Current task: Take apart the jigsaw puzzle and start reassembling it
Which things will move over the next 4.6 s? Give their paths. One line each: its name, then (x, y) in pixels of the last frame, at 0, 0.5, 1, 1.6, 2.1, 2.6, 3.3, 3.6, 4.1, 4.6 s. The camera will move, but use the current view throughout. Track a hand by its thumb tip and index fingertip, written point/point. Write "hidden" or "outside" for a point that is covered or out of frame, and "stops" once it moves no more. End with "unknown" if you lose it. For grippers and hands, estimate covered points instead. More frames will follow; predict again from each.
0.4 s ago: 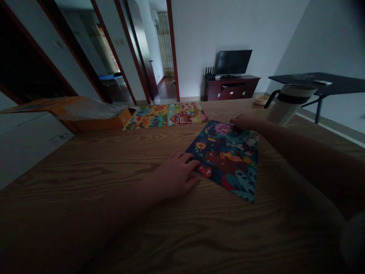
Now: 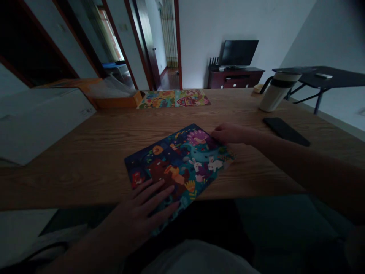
dark blue animal jigsaw puzzle: (178, 169) (164, 185) (165, 185) (178, 158) (179, 149) (176, 149) (171, 147) (170, 149) (172, 152) (172, 152)
orange-backed clump of puzzle pieces: hidden hidden hidden hidden hidden hidden (208, 157) (201, 151) (190, 127) (182, 85)
left hand: (156, 221)/(179, 206) (120, 235)/(143, 225) (124, 232)/(145, 224) (162, 169)/(167, 161) unknown
right hand: (210, 134)/(216, 143) (225, 178)/(215, 165) (220, 200)/(208, 173) (205, 176)/(201, 151) (215, 157)/(208, 148) (227, 144)/(220, 142) (226, 128)/(219, 125) (228, 132)/(225, 130) stops

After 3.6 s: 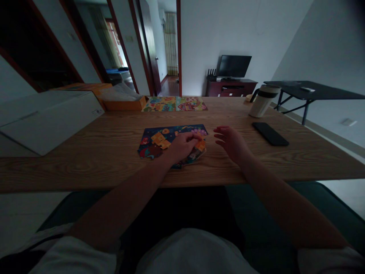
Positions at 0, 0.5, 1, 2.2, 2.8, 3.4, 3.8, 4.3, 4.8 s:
orange-backed clump of puzzle pieces: (199, 146) (191, 125) (185, 93) hidden hidden hidden hidden hidden hidden
left hand: (198, 140)/(201, 142) (187, 124)/(187, 117) (179, 98)/(180, 91) (174, 116)/(180, 116) (169, 111)/(171, 112) (175, 132)/(180, 130) (175, 136)/(181, 133) (175, 134)/(179, 130) (150, 117)/(147, 118)
right hand: (221, 131)/(219, 129) (221, 132)/(220, 130) (222, 131)/(220, 130) (212, 111)/(213, 109) unknown

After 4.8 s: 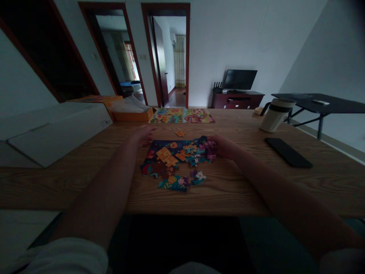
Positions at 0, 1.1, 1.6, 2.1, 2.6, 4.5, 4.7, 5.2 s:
dark blue corner puzzle piece: (156, 144) (167, 139) (170, 139) (171, 135) (171, 136) hidden hidden hidden
dark blue corner puzzle piece: hidden hidden hidden (206, 129) (214, 125) hidden hidden hidden
left hand: (156, 129)/(154, 130) (170, 144)/(172, 137) (168, 144)/(174, 138) (168, 138)/(173, 132) (168, 138)/(172, 133) (117, 258)/(133, 239) (152, 247)/(136, 227) (153, 224)/(146, 213)
right hand: (206, 140)/(205, 140) (207, 144)/(207, 137) (204, 148)/(204, 139) (209, 136)/(209, 133) (216, 130)/(220, 130) (272, 221)/(248, 205) (234, 263)/(229, 235) (218, 227)/(226, 207)

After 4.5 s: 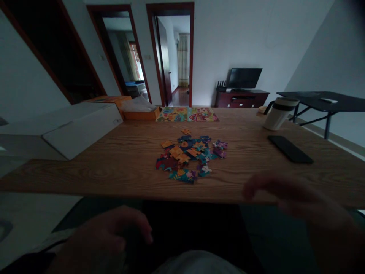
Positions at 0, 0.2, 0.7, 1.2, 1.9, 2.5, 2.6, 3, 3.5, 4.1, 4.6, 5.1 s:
left hand: (137, 231)/(147, 220) (161, 232)/(145, 215) (161, 213)/(154, 203) (189, 175)/(194, 164) (179, 159)/(181, 146) (180, 160)/(187, 140) (181, 160)/(188, 139) (182, 156)/(189, 135) (188, 149)/(197, 127) (194, 137)/(189, 122) (195, 137)/(193, 131) (193, 134)/(191, 132)
right hand: (269, 200)/(249, 188) (236, 245)/(231, 223) (221, 216)/(229, 200) (198, 182)/(188, 172) (203, 146)/(208, 145) (208, 160)/(208, 153) (208, 161)/(210, 154) (205, 154)/(207, 151) (197, 139)/(193, 137) (196, 137)/(193, 137) (197, 135)/(195, 135) (199, 136)/(198, 135)

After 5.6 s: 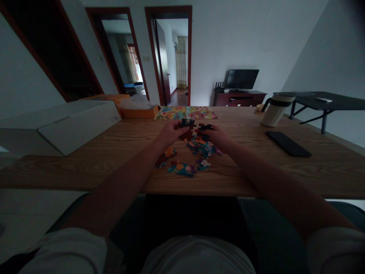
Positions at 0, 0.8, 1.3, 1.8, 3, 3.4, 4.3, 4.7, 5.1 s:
dark blue edge puzzle piece: (188, 123) (193, 132) (193, 131) (191, 132) (196, 126) (214, 127) hidden hidden hidden
left hand: (191, 128)/(189, 127) (197, 138)/(195, 138) (195, 137)/(193, 137) (196, 138)/(193, 139) (196, 141)/(192, 142) (181, 126)/(178, 122) (190, 145)/(191, 135) (191, 152)/(193, 145) (190, 151)/(194, 145)
right hand: (198, 132)/(197, 130) (197, 128)/(195, 132) (199, 129)/(197, 132) (198, 131)/(197, 134) (202, 126)/(202, 129) (211, 118)/(212, 122) (208, 129)/(208, 126) stops

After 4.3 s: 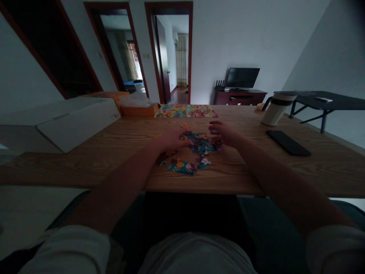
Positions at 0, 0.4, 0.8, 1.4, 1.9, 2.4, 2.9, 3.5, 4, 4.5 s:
left hand: (190, 143)/(191, 133) (191, 150)/(193, 143) (190, 150)/(194, 144) (190, 151)/(194, 146) (190, 151)/(191, 148) (184, 140)/(184, 134) (187, 141)/(186, 134) (204, 170)/(209, 157) (191, 160)/(195, 149) (189, 155)/(192, 146)
right hand: (208, 127)/(208, 125) (209, 126)/(210, 126) (209, 126)/(210, 127) (201, 134)/(202, 136) (202, 139)/(204, 143) (206, 126)/(206, 130) (205, 126)/(206, 126) (214, 160)/(214, 151) (218, 156)/(218, 152) (214, 156)/(214, 150)

